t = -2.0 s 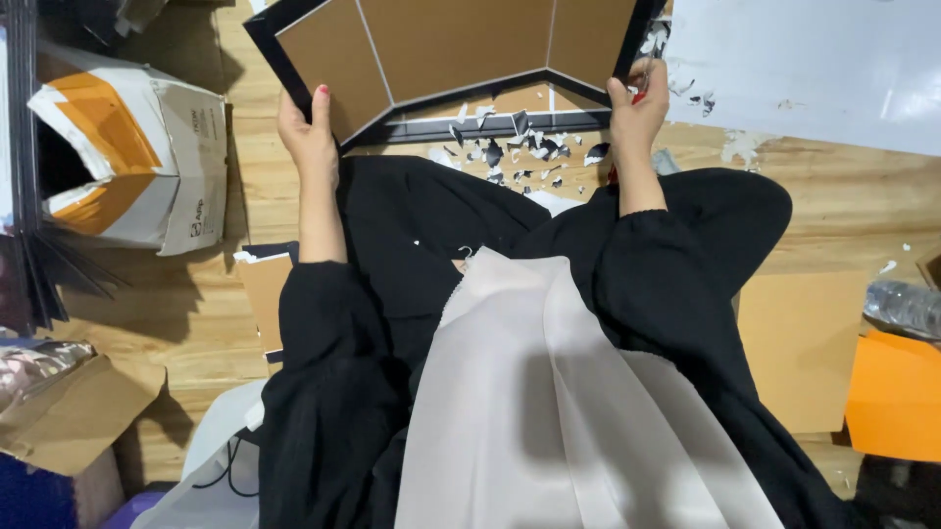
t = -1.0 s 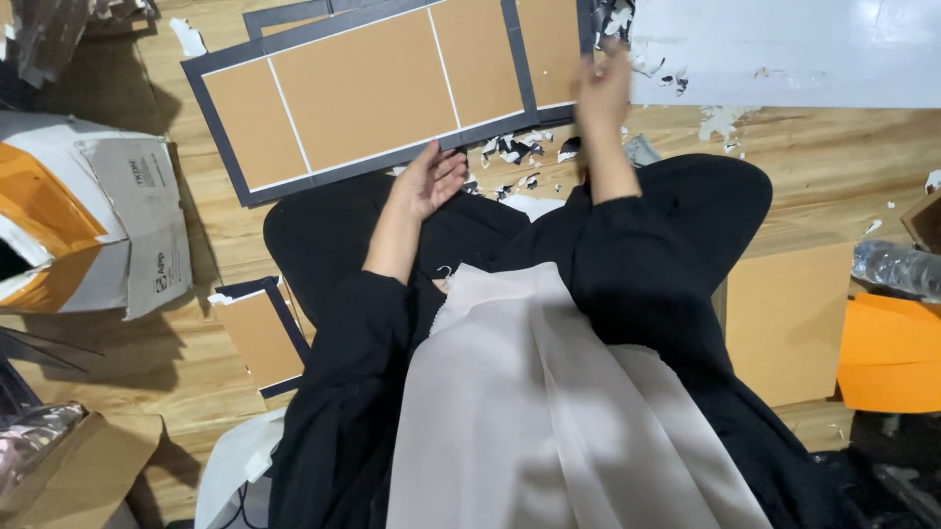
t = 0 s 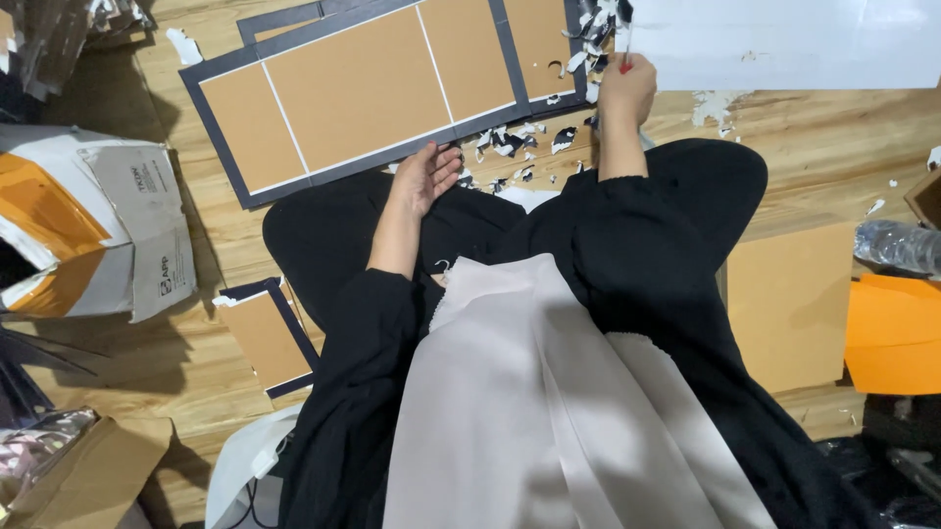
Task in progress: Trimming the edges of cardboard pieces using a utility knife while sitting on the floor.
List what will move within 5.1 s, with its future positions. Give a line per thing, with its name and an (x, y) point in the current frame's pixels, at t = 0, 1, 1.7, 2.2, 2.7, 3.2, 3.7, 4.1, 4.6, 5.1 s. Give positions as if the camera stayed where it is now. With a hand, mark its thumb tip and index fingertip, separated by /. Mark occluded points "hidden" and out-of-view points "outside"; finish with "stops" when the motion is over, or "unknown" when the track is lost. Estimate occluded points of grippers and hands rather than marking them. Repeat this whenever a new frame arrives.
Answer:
large three-panel cardboard cover with black border: (357, 88) (327, 112) (299, 125) (309, 147) (261, 157) stops
red utility knife: (625, 66) (495, 178) (497, 132) (496, 134) (504, 122) (498, 125) (494, 132) (509, 179) (482, 176) (527, 191)
small cardboard piece with black border: (269, 338) (269, 338) (269, 338) (269, 338) (269, 338) (250, 329) (199, 237) (378, 172) (393, 194) (438, 233)
left hand: (429, 143)/(446, 145) (416, 136)/(431, 136) (394, 133)/(410, 129) (399, 132)/(422, 131) (303, 196)/(295, 186) (276, 325)/(224, 348) (208, 221)/(186, 214) (393, 183)/(402, 165) (372, 192)/(392, 211) (423, 223)/(424, 206)
right hand: (619, 59)/(609, 67) (453, 171)/(451, 127) (492, 128)/(496, 89) (492, 132)/(485, 102) (501, 121)/(502, 88) (489, 125)/(492, 102) (476, 132)/(468, 106) (481, 164)/(480, 157) (480, 173)/(463, 136) (475, 178)/(453, 139)

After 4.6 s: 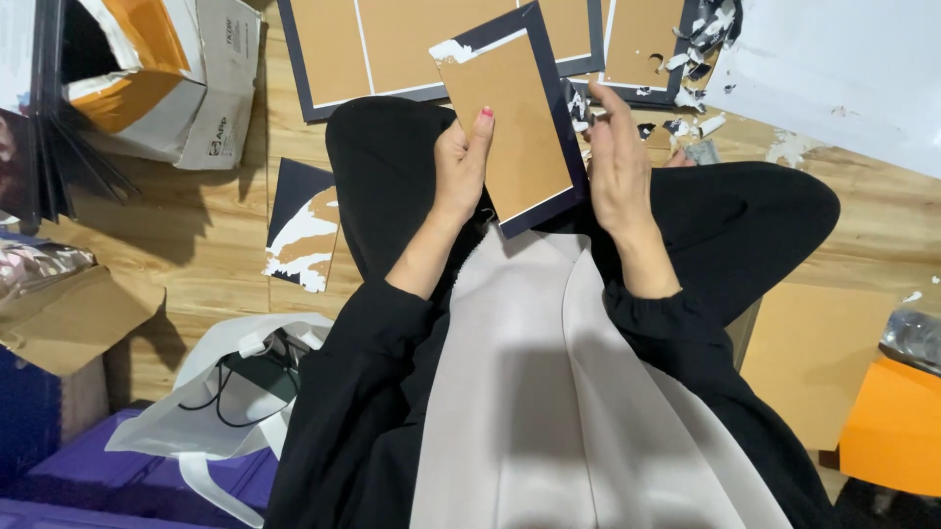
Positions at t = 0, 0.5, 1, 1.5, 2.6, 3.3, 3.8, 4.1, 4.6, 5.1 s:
red utility knife: (600, 132) (639, 160) (618, 173) (606, 169) (591, 218) (555, 186) (574, 181) (584, 181) (549, 192) (610, 150)
small cardboard piece with black border: (512, 121) (539, 174) (550, 183) (549, 182) (471, 86) (443, 79) (445, 83) (425, 91) (426, 111) (416, 110)
left hand: (485, 117)/(494, 144) (523, 162)/(527, 148) (538, 173)/(542, 152) (536, 170)/(539, 144) (465, 119)/(463, 110) (440, 125)/(434, 121) (488, 135)/(507, 138) (465, 140)/(486, 142) (479, 146)/(493, 137) (466, 143)/(488, 143)
right hand: (601, 127)/(594, 88) (590, 133)/(587, 85) (574, 142)/(567, 97) (559, 139)/(555, 96) (556, 195)/(551, 157) (543, 187)/(538, 147) (560, 173)/(557, 149) (572, 174)/(564, 142) (531, 183)/(524, 150) (597, 146)/(605, 112)

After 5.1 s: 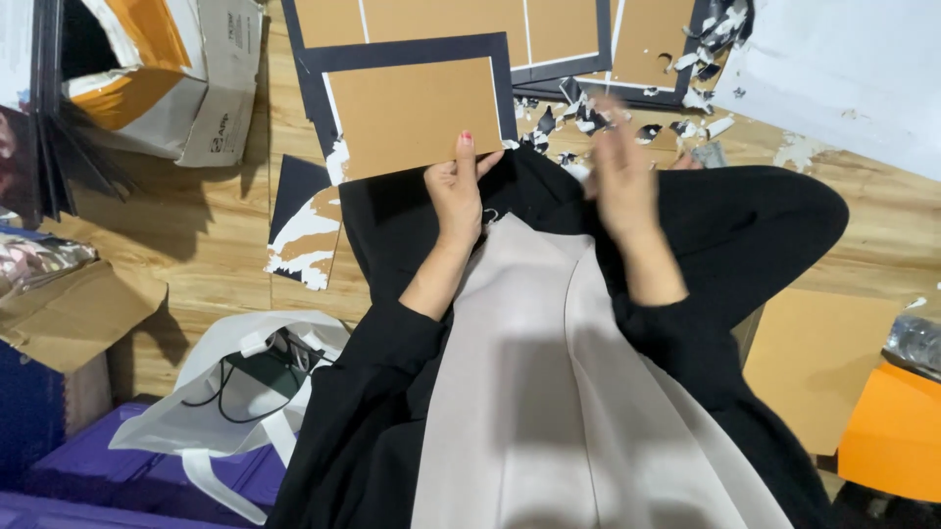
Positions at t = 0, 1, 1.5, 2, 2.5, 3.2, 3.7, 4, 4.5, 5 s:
red utility knife: (612, 147) (601, 128) (592, 178) (602, 172) (585, 129) (581, 173) (608, 122) (591, 140) (581, 145) (572, 125)
small cardboard piece with black border: (412, 106) (443, 79) (437, 66) (455, 62) (474, 35) (502, 34) (499, 25) (496, 37) (502, 43) (507, 44)
left hand: (463, 140)/(486, 139) (480, 136)/(492, 136) (470, 129)/(474, 129) (472, 118)/(474, 120) (489, 85)/(485, 102) (493, 76)/(501, 80) (487, 64)/(490, 54) (486, 67)/(482, 69) (500, 70)/(493, 70) (506, 66)/(501, 65)
right hand: (599, 143)/(608, 107) (586, 116)/(590, 73) (556, 158)/(553, 108) (559, 151)/(545, 114) (569, 98)/(562, 65) (589, 103)/(581, 103) (596, 112)/(604, 70) (556, 129)/(559, 79) (560, 120)/(555, 88) (571, 106)/(567, 80)

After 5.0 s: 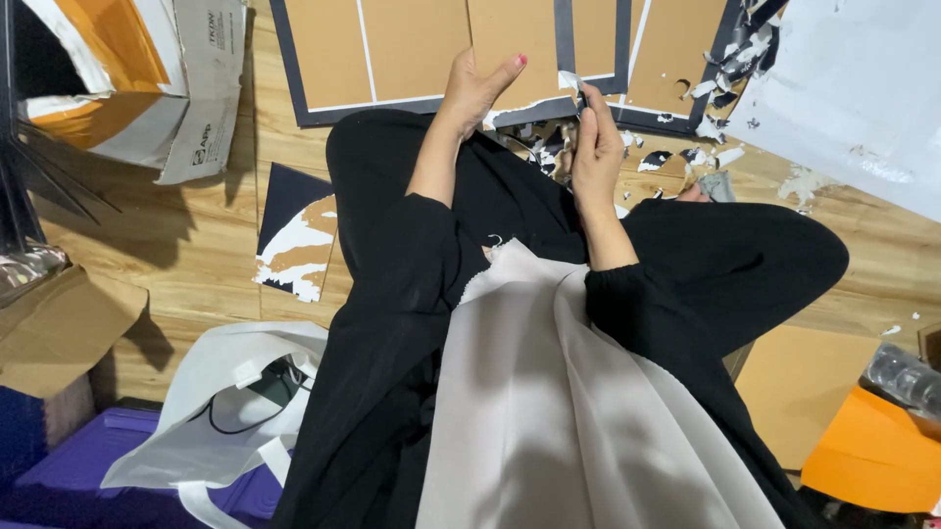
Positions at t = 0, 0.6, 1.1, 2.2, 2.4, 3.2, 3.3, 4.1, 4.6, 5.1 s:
red utility knife: (588, 132) (587, 132) (584, 143) (598, 152) (577, 180) (605, 150) (607, 159) (601, 134) (594, 159) (595, 130)
left hand: (520, 65)/(514, 62) (515, 72)/(505, 70) (520, 79)/(511, 81) (529, 78)/(530, 76) (525, 82)/(531, 80) (500, 47)/(504, 65) (499, 48)/(501, 67) (511, 65)/(508, 76) (507, 58)/(504, 71) (524, 66)/(521, 74)
right hand: (588, 112)/(585, 84) (576, 123)/(578, 91) (563, 134)/(568, 94) (606, 101)/(598, 75) (574, 118)/(558, 113) (581, 129)/(587, 85) (575, 137)/(577, 88) (597, 114)/(601, 79) (561, 144)/(568, 98) (594, 113)/(593, 82)

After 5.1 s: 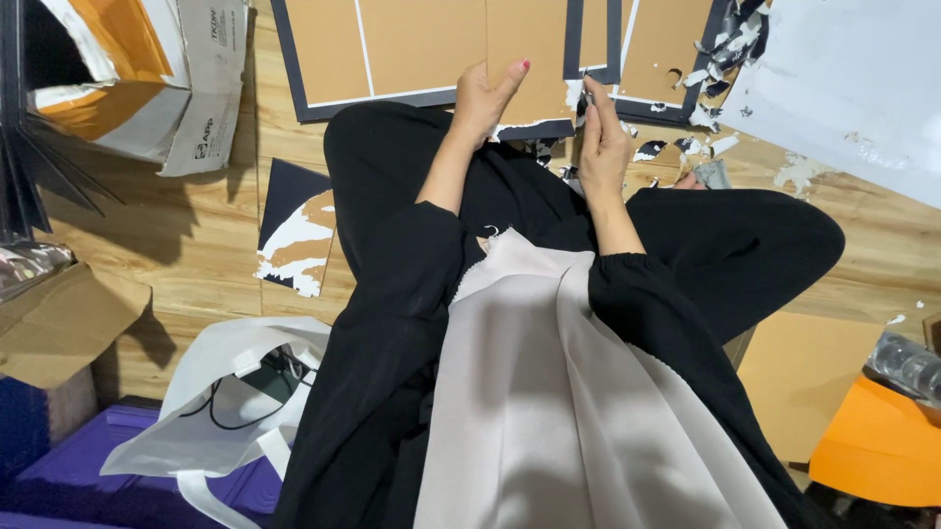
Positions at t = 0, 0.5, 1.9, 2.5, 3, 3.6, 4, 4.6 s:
red utility knife: (593, 129) (594, 134) (588, 131) (624, 113) (597, 138) (605, 149) (637, 119) (608, 154)
small cardboard piece with black border: (532, 47) (528, 49) (533, 49) (534, 51) (512, 39) (515, 45) (540, 62) (519, 48)
left hand: (524, 68)/(521, 76) (518, 71)/(513, 77) (523, 77)/(516, 81) (525, 78)/(518, 84) (513, 60)/(505, 63) (516, 66)/(507, 65) (539, 100)/(531, 92) (517, 70)/(508, 69)
right hand: (592, 113)/(590, 82) (574, 129)/(591, 79) (570, 123)/(569, 89) (613, 98)/(620, 66) (579, 129)/(579, 91) (572, 129)/(570, 92) (634, 88)/(638, 58) (572, 132)/(570, 93)

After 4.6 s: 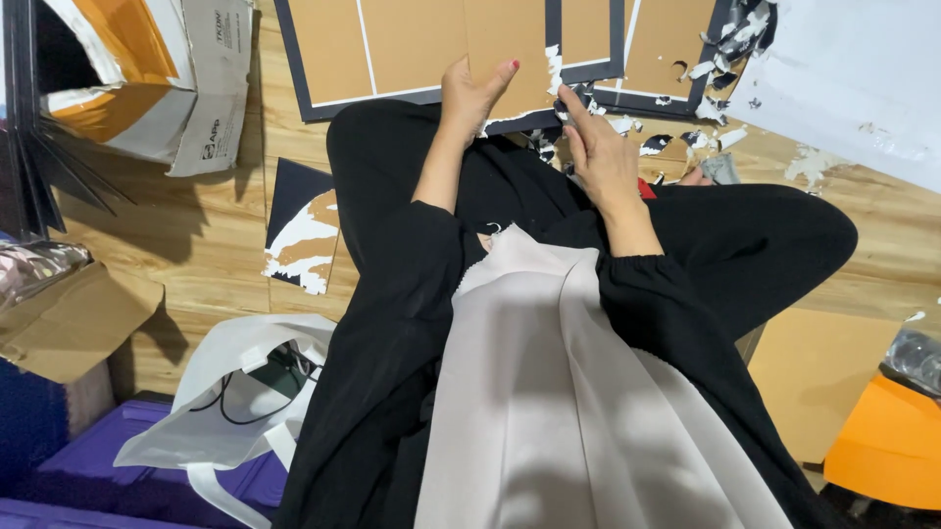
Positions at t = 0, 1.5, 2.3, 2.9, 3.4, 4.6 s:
red utility knife: (606, 150) (598, 128) (586, 155) (583, 131) (587, 147) (635, 121)
small cardboard piece with black border: (515, 44) (471, 28) (471, 38) (469, 41) (495, 61) (530, 89)
left hand: (514, 67)/(504, 66) (487, 54)/(485, 51) (476, 51)/(488, 53) (469, 56)/(482, 48) (489, 76)/(502, 68) (514, 101)/(524, 90)
right hand: (569, 128)/(566, 89) (581, 113)/(586, 75) (551, 139)/(547, 99) (564, 120)/(565, 88) (567, 120)/(564, 122) (627, 86)/(621, 88)

